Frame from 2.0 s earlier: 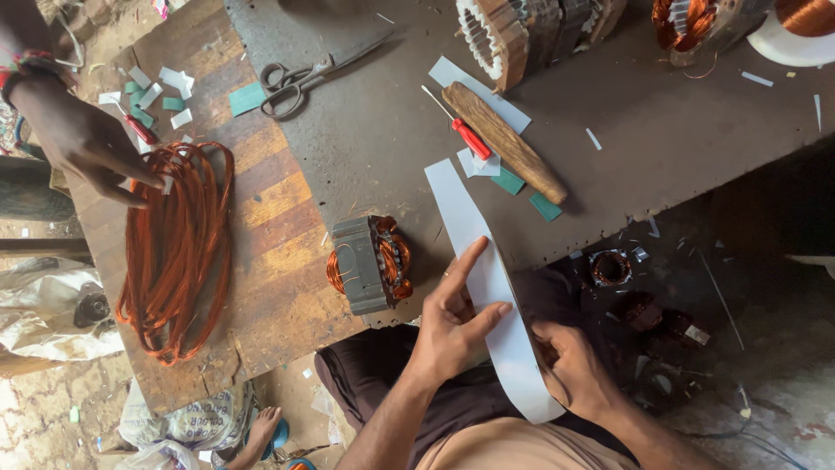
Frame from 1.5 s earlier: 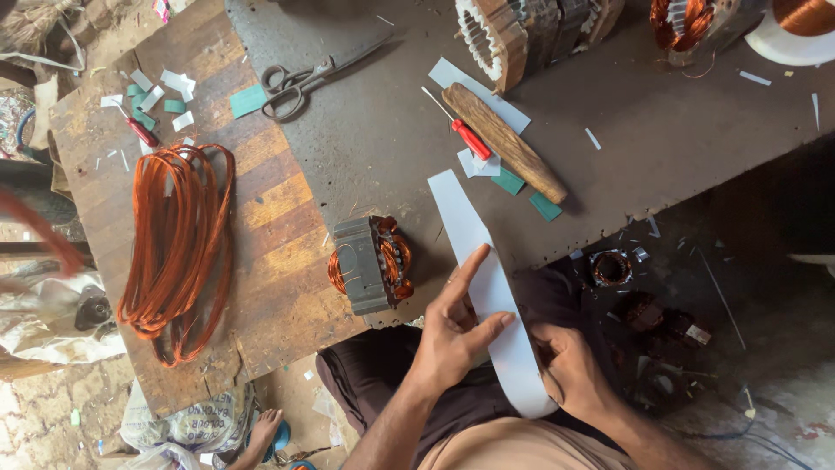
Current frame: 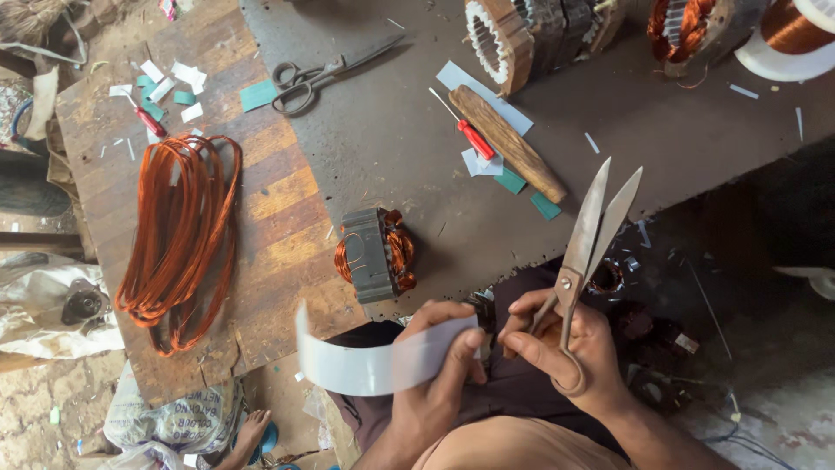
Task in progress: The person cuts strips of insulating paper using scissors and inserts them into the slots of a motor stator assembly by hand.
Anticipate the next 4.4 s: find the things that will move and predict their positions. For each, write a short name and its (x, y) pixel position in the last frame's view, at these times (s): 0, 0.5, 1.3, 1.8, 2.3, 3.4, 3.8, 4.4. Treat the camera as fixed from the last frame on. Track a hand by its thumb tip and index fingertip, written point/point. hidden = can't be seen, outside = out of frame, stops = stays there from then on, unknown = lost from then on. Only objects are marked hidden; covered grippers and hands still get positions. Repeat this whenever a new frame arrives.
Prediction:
white insulating paper strip: (385, 366) (401, 327) (414, 315) (347, 368) (227, 308) (390, 295) (385, 297) (392, 294)
large metal scissors: (573, 278) (511, 351) (514, 344) (524, 326) (504, 322) (500, 303) (501, 313) (499, 306)
dark motor stator with copper windings: (374, 255) (374, 255) (374, 255) (374, 255) (365, 244) (346, 259) stops
left hand: (480, 340)/(475, 324) (478, 297)/(471, 267) (493, 288)/(485, 260) (381, 283)/(373, 263) (340, 231)/(339, 217) (472, 259)/(468, 232) stops
right hand: (518, 342)/(517, 313) (491, 415)/(501, 385) (490, 396)/(505, 370) (499, 376)/(512, 370) (484, 372)/(497, 361) (474, 360)/(488, 336) (477, 353)/(496, 348) (474, 357)/(489, 338)

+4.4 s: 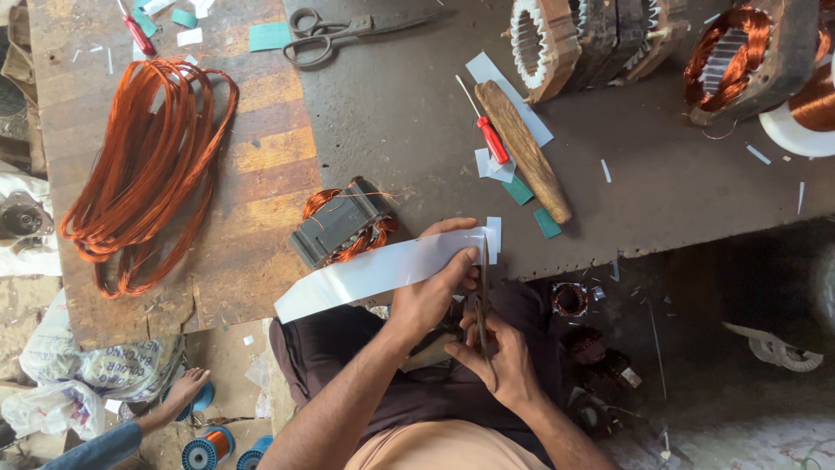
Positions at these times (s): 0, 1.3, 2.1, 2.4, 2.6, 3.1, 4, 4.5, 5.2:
white insulating paper strip: (384, 270) (388, 267) (381, 267) (377, 266) (385, 266) (382, 263) (392, 263) (388, 264) (402, 260)

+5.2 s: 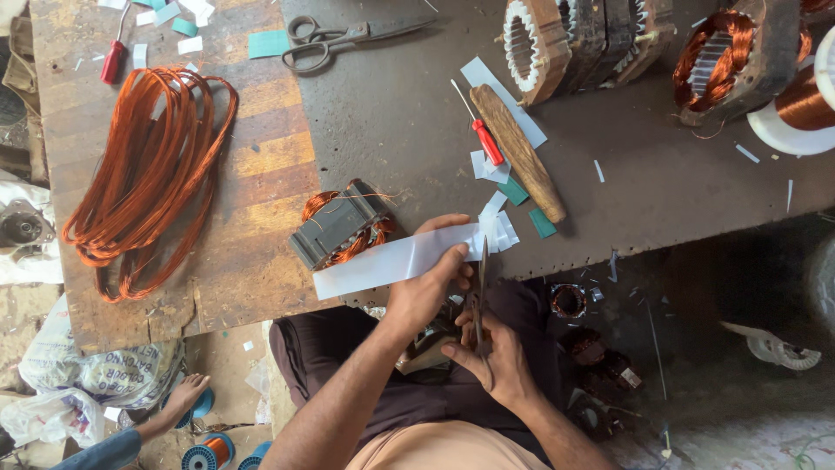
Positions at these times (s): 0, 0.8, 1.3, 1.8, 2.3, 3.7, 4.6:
white insulating paper strip: (399, 260) (409, 258) (404, 256) (419, 253) (427, 252) (444, 246) (445, 247)
right hand: (443, 349)/(459, 329) (442, 347)/(461, 327) (445, 348)/(461, 330) (447, 345)/(465, 346) (444, 345)/(463, 338) (444, 344)/(462, 329) (443, 344)/(463, 336)

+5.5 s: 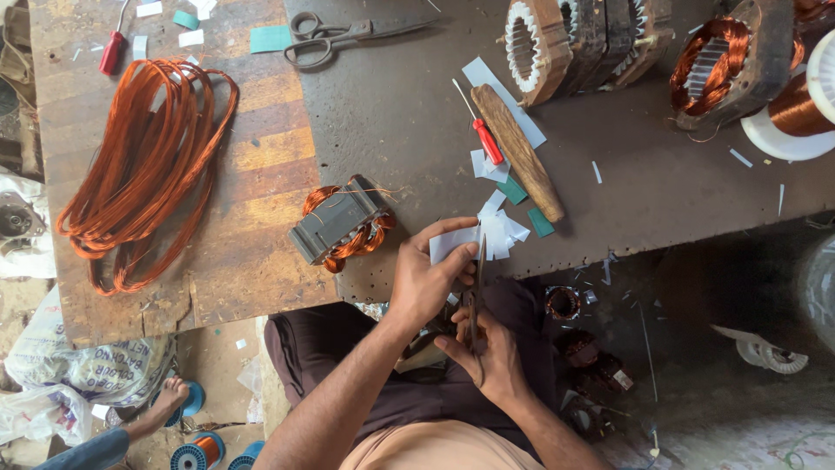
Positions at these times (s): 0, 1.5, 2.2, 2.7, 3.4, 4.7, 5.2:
white insulating paper strip: (453, 244) (441, 176) stops
large metal scissors: (475, 303) (589, 199) (581, 200) stops
dark motor stator with copper windings: (342, 222) (342, 222) (342, 222) (357, 220) (352, 268) (349, 264) (355, 258)
red-handled screwdriver: (481, 129) (481, 129) (481, 129) (481, 129) (481, 129) (390, 310) hidden
left hand: (475, 248)/(476, 224) (436, 314)/(441, 292) (308, 266)/(254, 222) (384, 253)/(311, 195) (363, 289)/(298, 249) (347, 266)/(305, 225) (345, 257)/(325, 205)
right hand: (437, 343)/(455, 324) (558, 271)/(564, 245) (436, 270)/(475, 218) (436, 249)/(446, 221) (448, 196)/(455, 187) (397, 337)/(396, 322) (325, 368)/(340, 348)

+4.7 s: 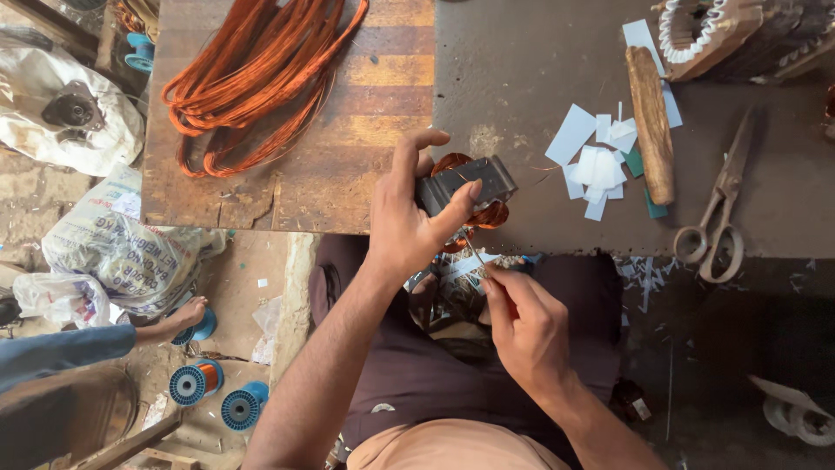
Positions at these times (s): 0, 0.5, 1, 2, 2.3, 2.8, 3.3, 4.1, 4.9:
dark motor stator with copper windings: (466, 191) (471, 186) (455, 177) (495, 183) (511, 183) (500, 181) (462, 179) (476, 195) (476, 195)
red-handled screwdriver: (478, 257) hidden hidden (486, 252) (487, 243) (488, 230) (539, 237) (559, 90) (559, 90)
left hand: (475, 187)/(440, 134) (477, 175)/(465, 119) (447, 152)/(456, 140) (519, 163)/(511, 157) (530, 164)/(525, 157) (527, 144)/(523, 140) (456, 180)/(433, 138) outside outside
right hand: (486, 283)/(488, 268) (420, 288)/(436, 274) (401, 294)/(445, 300) (444, 341)/(492, 342) (429, 289)/(472, 293) (436, 294)/(472, 303) (486, 326)/(541, 333) (546, 164)/(553, 165) (538, 168)/(544, 174)

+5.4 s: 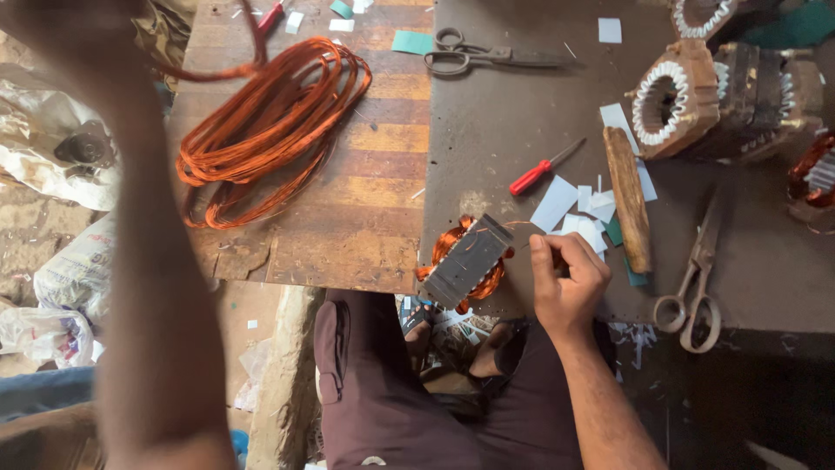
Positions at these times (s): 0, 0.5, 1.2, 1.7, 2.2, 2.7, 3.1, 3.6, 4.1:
single copper wire coil: (222, 59) (472, 392) (493, 407) (502, 421) (498, 390) (508, 372) (506, 373) (529, 380) (621, 387)
left hand: outside/(176, 12) (427, 348)/(447, 345) (454, 383)/(456, 399) (396, 377)/(392, 397) (410, 350)/(401, 376) (442, 332)/(442, 362) (453, 338)/(467, 357) (490, 369)/(500, 363) (378, 220)/(397, 222)
right hand: (538, 235)/(541, 244) (521, 422)/(501, 353) (525, 435)/(517, 412) (629, 466)/(616, 469) (618, 386)/(608, 414) (627, 376)/(626, 362) (487, 405)/(492, 387) (518, 417)/(520, 404) (603, 408)/(611, 399)

